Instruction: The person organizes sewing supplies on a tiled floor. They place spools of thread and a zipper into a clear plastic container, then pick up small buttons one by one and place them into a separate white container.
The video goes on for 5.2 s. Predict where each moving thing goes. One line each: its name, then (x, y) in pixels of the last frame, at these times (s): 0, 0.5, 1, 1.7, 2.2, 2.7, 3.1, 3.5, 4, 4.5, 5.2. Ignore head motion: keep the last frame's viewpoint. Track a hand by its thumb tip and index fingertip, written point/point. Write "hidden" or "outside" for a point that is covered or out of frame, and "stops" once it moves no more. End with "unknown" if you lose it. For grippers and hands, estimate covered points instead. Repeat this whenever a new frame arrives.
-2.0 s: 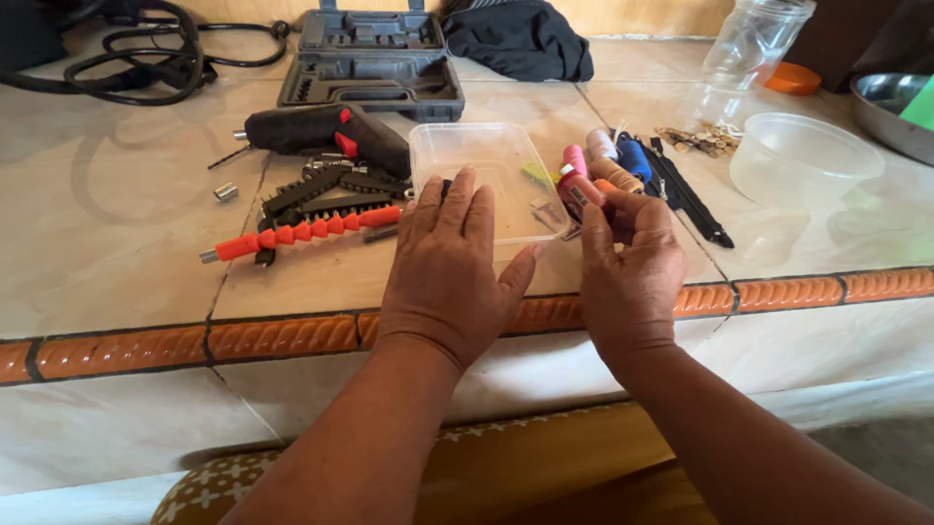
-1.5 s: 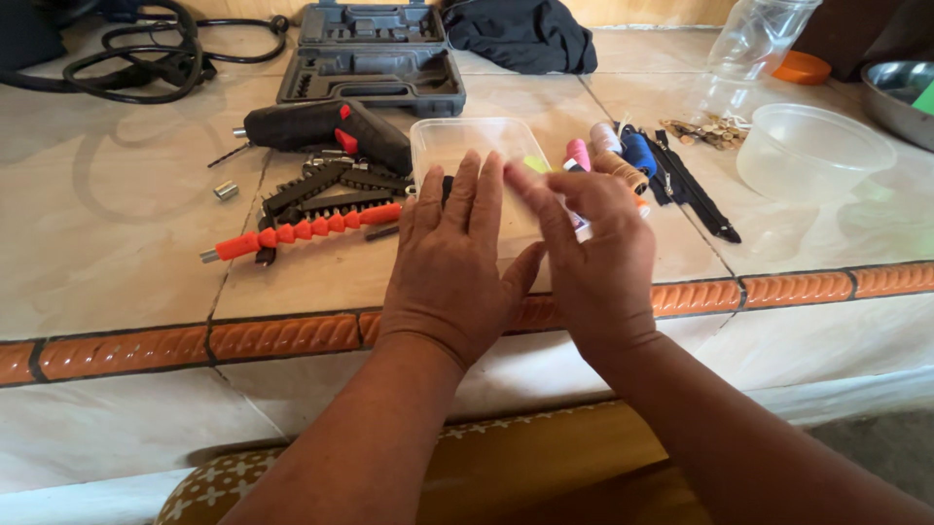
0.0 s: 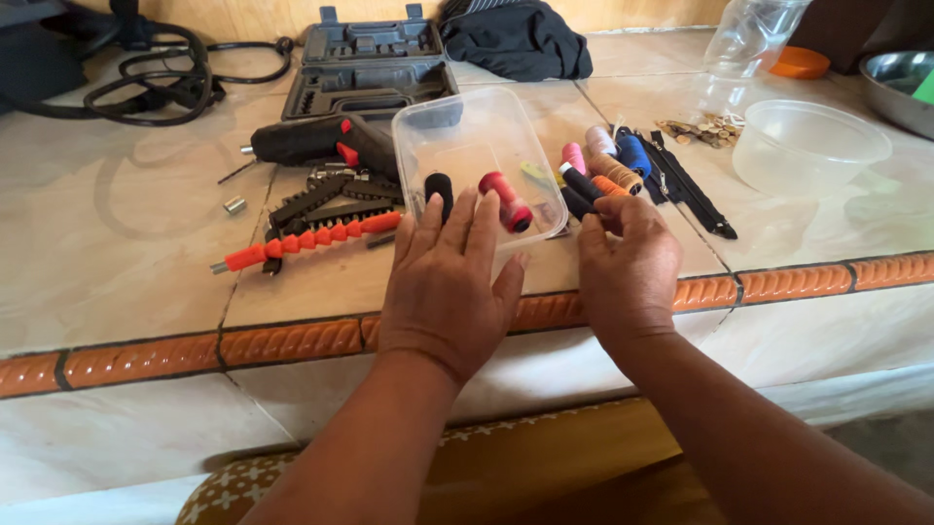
clear rectangular plastic container: (477, 168) (477, 190) stops
red thread spool: (505, 201) hidden hidden (469, 209) stops
dark thread spool with tan core: (579, 204) (521, 154) (514, 208) stops
small clear needle case: (541, 219) (541, 219) (550, 221) (561, 223) (569, 215) (580, 151) (493, 237) stops
small dark metal sewing tool: hidden hidden hidden hidden hidden (555, 220) (555, 220) (574, 218) (574, 221) (574, 220) (505, 232)
right hand: (589, 216)/(599, 206) (567, 150)/(574, 145) (547, 218)/(564, 210) (544, 231)/(570, 232) (567, 217)/(574, 202) (594, 152)/(604, 152) (550, 220)/(566, 208) (572, 230)/(579, 186) (562, 228)/(568, 206) (568, 229)/(567, 211) (575, 194)/(578, 168)

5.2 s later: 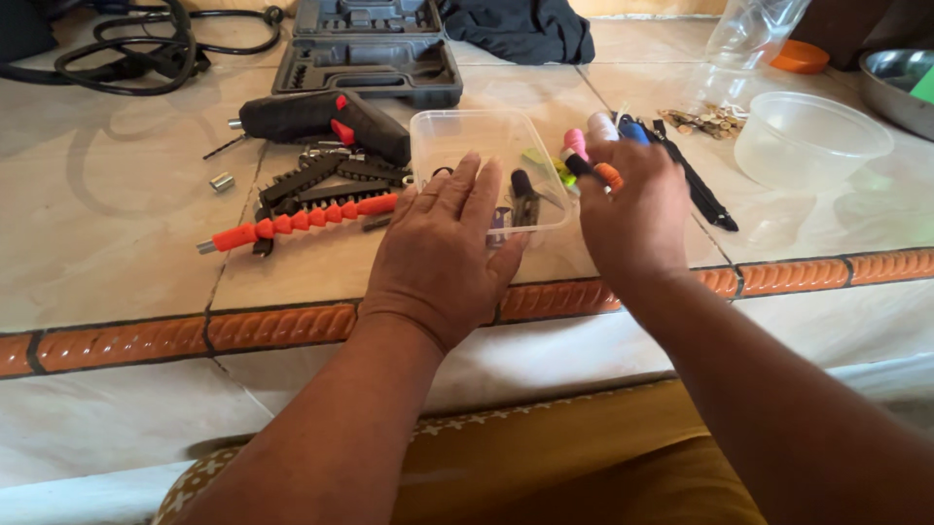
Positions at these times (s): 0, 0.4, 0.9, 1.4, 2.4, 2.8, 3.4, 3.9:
dark thread spool with white core: (581, 168) (579, 164) (580, 169) (575, 98) (496, 157) stops
left hand: (521, 238)/(487, 161) (520, 237)/(492, 180) (518, 236)/(487, 195) (518, 232)/(495, 175) (520, 231)/(487, 193) (522, 230)/(491, 210) (530, 234)/(493, 196) (528, 231)/(488, 196)
right hand: (587, 178)/(591, 151) (578, 211)/(575, 187) (576, 215)/(568, 197) (571, 172)/(565, 128) (551, 201)/(555, 202) (569, 217)/(575, 218) (582, 218)/(581, 193) (585, 198)/(589, 167)

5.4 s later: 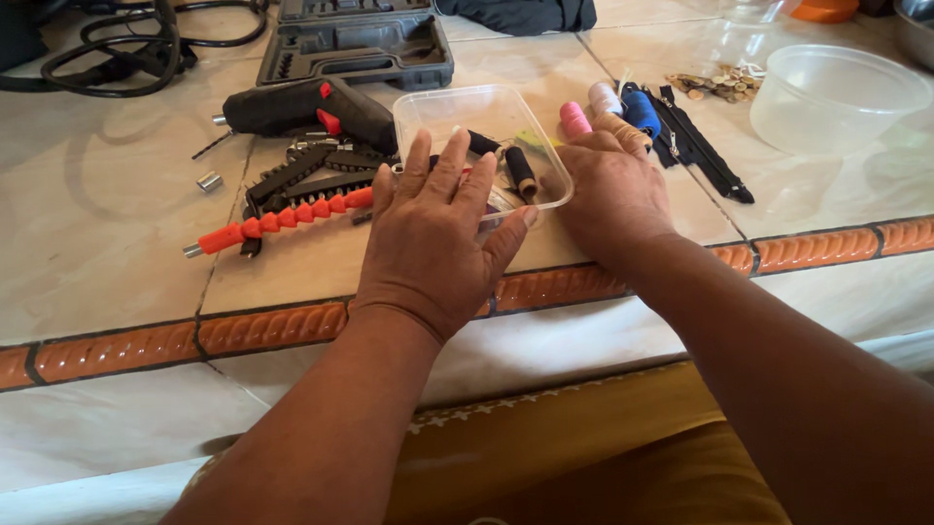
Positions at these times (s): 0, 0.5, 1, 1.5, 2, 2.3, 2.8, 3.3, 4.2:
neon yellow thread snips: (539, 141) (560, 164) (536, 111) (522, 181) stops
orange thread spool: hidden hidden hidden (610, 156) (593, 153) (594, 159) (597, 95) (441, 142) (441, 142)
tan thread spool: (623, 133) (623, 133) (623, 133) (623, 133) (623, 133) (623, 133) (619, 137) (615, 141) (624, 152)
left hand: (529, 214)/(485, 155) (524, 213)/(483, 163) (529, 212)/(476, 121) (522, 216)/(491, 155) (520, 219)/(491, 171) (520, 221)/(486, 174) stops
right hand: (546, 186)/(546, 161) (569, 182)/(580, 163) (567, 107)/(575, 92) (583, 198)/(604, 163) (591, 196)/(599, 177) (592, 192)/(596, 187) (603, 122)/(603, 112) (608, 157)/(610, 121) (607, 157)/(605, 140)

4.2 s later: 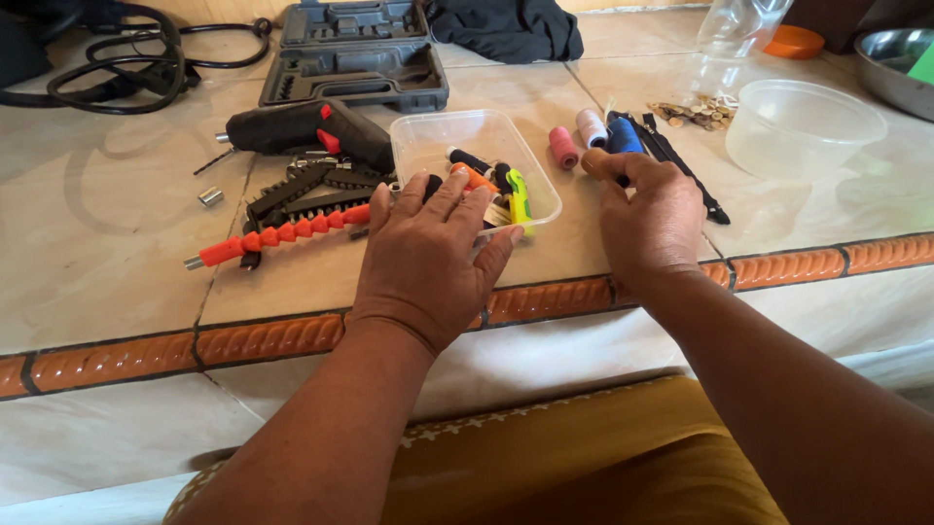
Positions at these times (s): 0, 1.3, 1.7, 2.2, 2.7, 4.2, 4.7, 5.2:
tan thread spool: (614, 174) (475, 167) stops
pink thread spool: (563, 147) (548, 143) (554, 143) (567, 146) (582, 118) (507, 206) stops
blue thread spool: (623, 137) (623, 137) (623, 137) (623, 137) (623, 137) (601, 145) (587, 178) (601, 164)
white thread spool: (591, 128) (591, 128) (591, 128) (591, 128) hidden (577, 139) (553, 175) (561, 175)
left hand: (512, 236)/(480, 189) (516, 234)/(480, 159) (517, 236)/(482, 187) (516, 235)/(480, 181) (515, 232)/(473, 160) (510, 231)/(480, 168) (509, 235)/(481, 168) (507, 237)/(482, 184)
right hand: (599, 178)/(597, 162) (523, 199)/(542, 140) (530, 193)/(527, 163) (557, 166)/(559, 156) (578, 172)/(573, 115) (574, 189)/(589, 159) (578, 203)/(604, 184) (592, 175)/(617, 163)

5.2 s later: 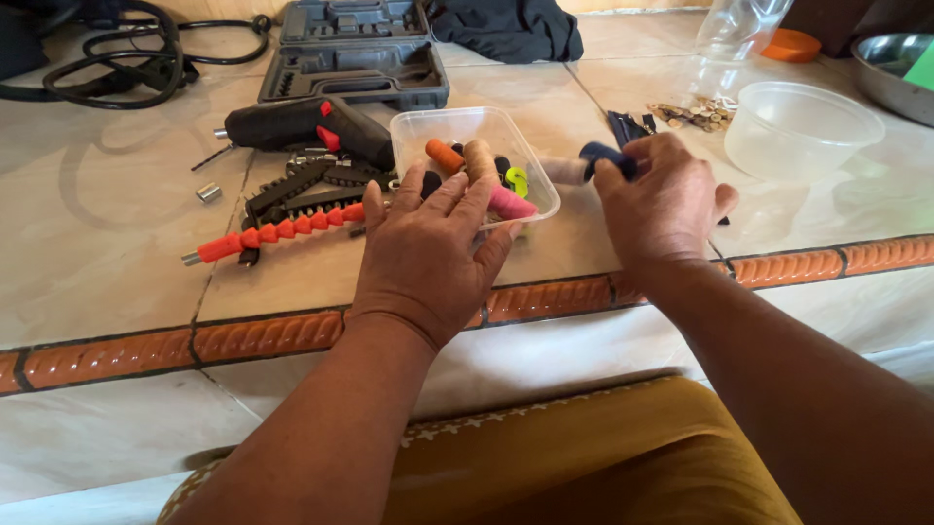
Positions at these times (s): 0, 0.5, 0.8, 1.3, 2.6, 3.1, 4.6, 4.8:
blue thread spool: (607, 159) (597, 156) (575, 171) (597, 164) (439, 134) stops
white thread spool: (565, 171) (577, 169) (541, 194) hidden hidden (551, 191) (455, 160) (444, 163)
left hand: (512, 232)/(486, 179) (515, 228)/(486, 175) (511, 229)/(480, 177) (512, 229)/(477, 178) (512, 232)/(468, 147) (520, 231)/(480, 174) (523, 231)/(481, 153) (526, 230)/(485, 158)
right hand: (597, 171)/(622, 160) (597, 188)/(600, 148) (566, 200)/(552, 158) (602, 169)/(602, 156) (571, 164)/(569, 128) (531, 205)/(535, 175) (553, 191)/(561, 136) (519, 211)/(520, 167)

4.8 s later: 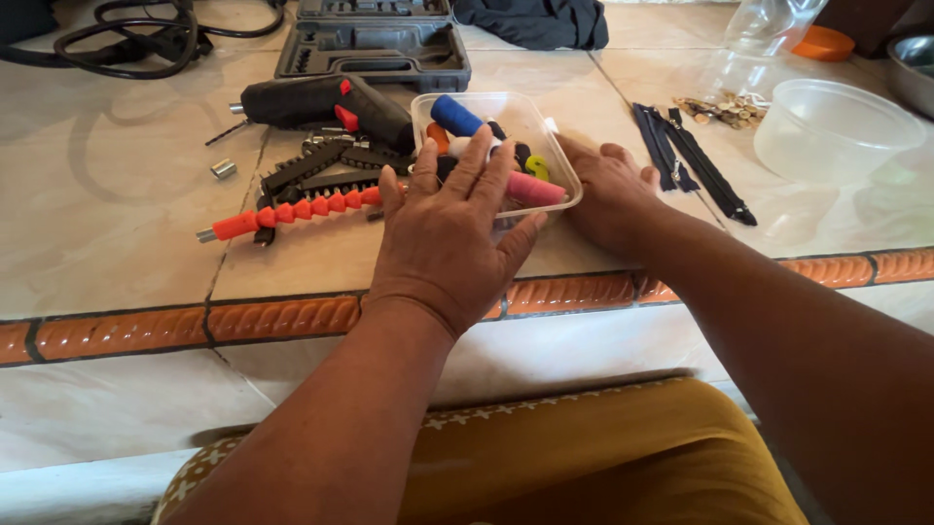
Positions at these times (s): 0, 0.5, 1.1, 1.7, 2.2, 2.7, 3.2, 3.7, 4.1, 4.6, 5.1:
white thread spool: (466, 147) (483, 151) (485, 150) (461, 157) (461, 157) (461, 157) hidden hidden hidden hidden hidden
small cream chalk piece: (565, 136) (584, 175) (595, 121) (572, 153) (551, 183) (551, 183) hidden hidden hidden hidden hidden
navy zipper: (660, 146) (660, 146) hidden hidden (602, 154) (615, 172) (587, 106) (521, 132) (521, 132) (521, 132) hidden
black zipper: (709, 171) (709, 171) (709, 171) (709, 171) (709, 171) (709, 171) (691, 149) (681, 137) (666, 154) (566, 54) (528, 115)
left hand: (544, 220)/(504, 145) (539, 224)/(497, 165) (534, 222)/(479, 137) (533, 222)/(488, 140) (534, 221)/(486, 162) (535, 224)/(487, 160) (533, 225)/(488, 141) (535, 223)/(501, 150) (533, 218)/(512, 164) (536, 221)/(514, 159) (608, 234)/(577, 145)
right hand: (534, 201)/(536, 156) (581, 177)/(580, 172) (607, 117)/(615, 105) (593, 105)/(575, 77) (599, 193)/(617, 166) (616, 188)/(621, 189) (598, 68)/(597, 71) (684, 191)/(688, 161) (681, 183)/(669, 169) (573, 57)/(575, 48) (652, 152)/(682, 110)

